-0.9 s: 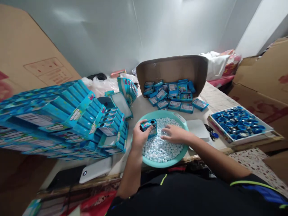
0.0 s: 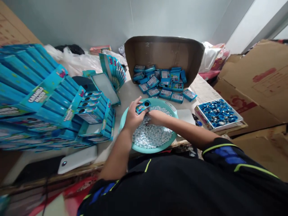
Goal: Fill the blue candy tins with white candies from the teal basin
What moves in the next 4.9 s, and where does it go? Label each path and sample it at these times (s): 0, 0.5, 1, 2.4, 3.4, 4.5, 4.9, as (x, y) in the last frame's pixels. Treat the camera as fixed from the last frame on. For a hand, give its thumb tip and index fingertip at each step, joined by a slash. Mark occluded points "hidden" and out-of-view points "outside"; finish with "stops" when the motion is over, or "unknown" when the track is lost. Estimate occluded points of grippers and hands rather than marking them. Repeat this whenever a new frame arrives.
blue candy box: (143, 108) (144, 112) (144, 112) (145, 113) (147, 101) (147, 108) (148, 106)
left hand: (146, 110)/(140, 97) (147, 115)/(145, 106) (147, 115)/(144, 106) (146, 119)/(143, 108) (151, 101)/(146, 93) (148, 110)/(152, 101) (151, 110)/(153, 102)
right hand: (147, 126)/(145, 119) (150, 124)/(149, 115) (148, 138)/(151, 121) (148, 126)/(148, 124) (148, 113)/(149, 112) (142, 135)/(138, 126) (148, 119)/(146, 117)

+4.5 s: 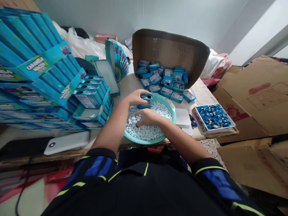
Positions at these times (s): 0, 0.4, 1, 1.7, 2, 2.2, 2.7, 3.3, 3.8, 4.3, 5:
handful of white candies: hidden hidden hidden hidden hidden (153, 106) (157, 92) (153, 93) (155, 92) (152, 96) (152, 99)
left hand: (147, 102)/(152, 94) (150, 102)/(153, 96) (153, 103)/(152, 97) (151, 103)/(151, 96) (150, 103)/(150, 96) (147, 103)/(149, 97) (149, 106)/(151, 99) (150, 106)/(152, 100) unknown
right hand: (137, 125)/(135, 117) (146, 111)/(144, 109) (138, 123)/(143, 118) (143, 130)/(143, 117) (145, 120)/(145, 114) (147, 110)/(147, 107) (152, 84)/(151, 85) (152, 81)/(149, 85) (141, 87)/(146, 87) (151, 78)/(152, 89) (160, 77)/(152, 88)

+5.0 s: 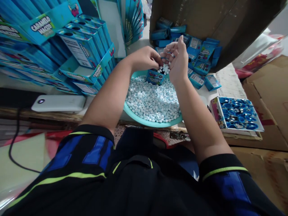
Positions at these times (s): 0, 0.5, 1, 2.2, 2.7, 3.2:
blue candy box: (156, 76) (156, 76) hidden (154, 55) (157, 66) (155, 65)
right hand: (191, 21)/(169, 50) (160, 34)/(159, 50) (179, 20)/(162, 43) (140, 87)/(149, 83) unknown

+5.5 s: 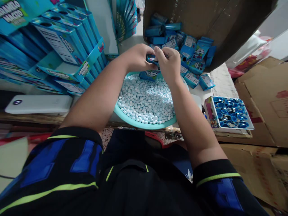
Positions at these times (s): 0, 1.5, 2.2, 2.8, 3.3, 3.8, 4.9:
blue candy box: (151, 67) (147, 53) (147, 61) (155, 73) (155, 73) (154, 68) (148, 64)
left hand: (158, 69)/(161, 63) (155, 46)/(150, 37) (159, 61)/(158, 50) (161, 79)/(164, 69) (162, 79)/(166, 70) (159, 73)/(163, 62) (153, 63)/(155, 60)
right hand: (153, 45)/(160, 61) (124, 99)/(122, 84) (135, 89)/(138, 90) (175, 41)/(173, 49) (187, 38)/(179, 53) (184, 32)/(180, 51) (157, 62)/(157, 62)

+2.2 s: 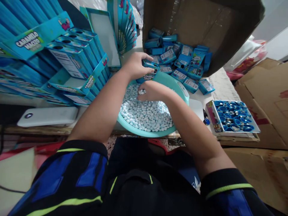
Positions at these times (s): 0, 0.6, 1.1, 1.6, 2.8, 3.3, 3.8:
blue candy box: (148, 71) (156, 82) (156, 82) (155, 78) (149, 74) (150, 72) (151, 72)
left hand: (159, 71)/(158, 60) (162, 87)/(165, 78) (163, 87)/(167, 79) (160, 82)/(163, 72) (154, 73)/(155, 70) (155, 72)/(153, 67) (156, 72)/(154, 66)
right hand: (137, 98)/(141, 98) (173, 53)/(172, 60) (184, 50)/(178, 63) (181, 45)/(179, 61) (158, 72)/(158, 71) (160, 74)/(156, 68) (161, 73)/(159, 66)

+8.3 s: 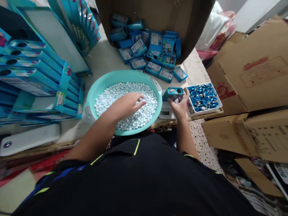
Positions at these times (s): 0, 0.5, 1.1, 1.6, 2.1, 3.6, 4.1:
blue candy box: (173, 94) (156, 88) (138, 93) (132, 92) (128, 88) (132, 93) (134, 93)
left hand: (145, 104)/(144, 101) (134, 80)/(143, 87) (129, 84)/(133, 88) (124, 87)/(130, 86) (122, 88)/(130, 86) unknown
right hand: (167, 99)/(183, 85) (161, 93)/(159, 83) (147, 100)/(136, 89) (142, 99)/(138, 81) (140, 99)/(144, 78) (140, 100)/(143, 87) (140, 101)/(140, 90)

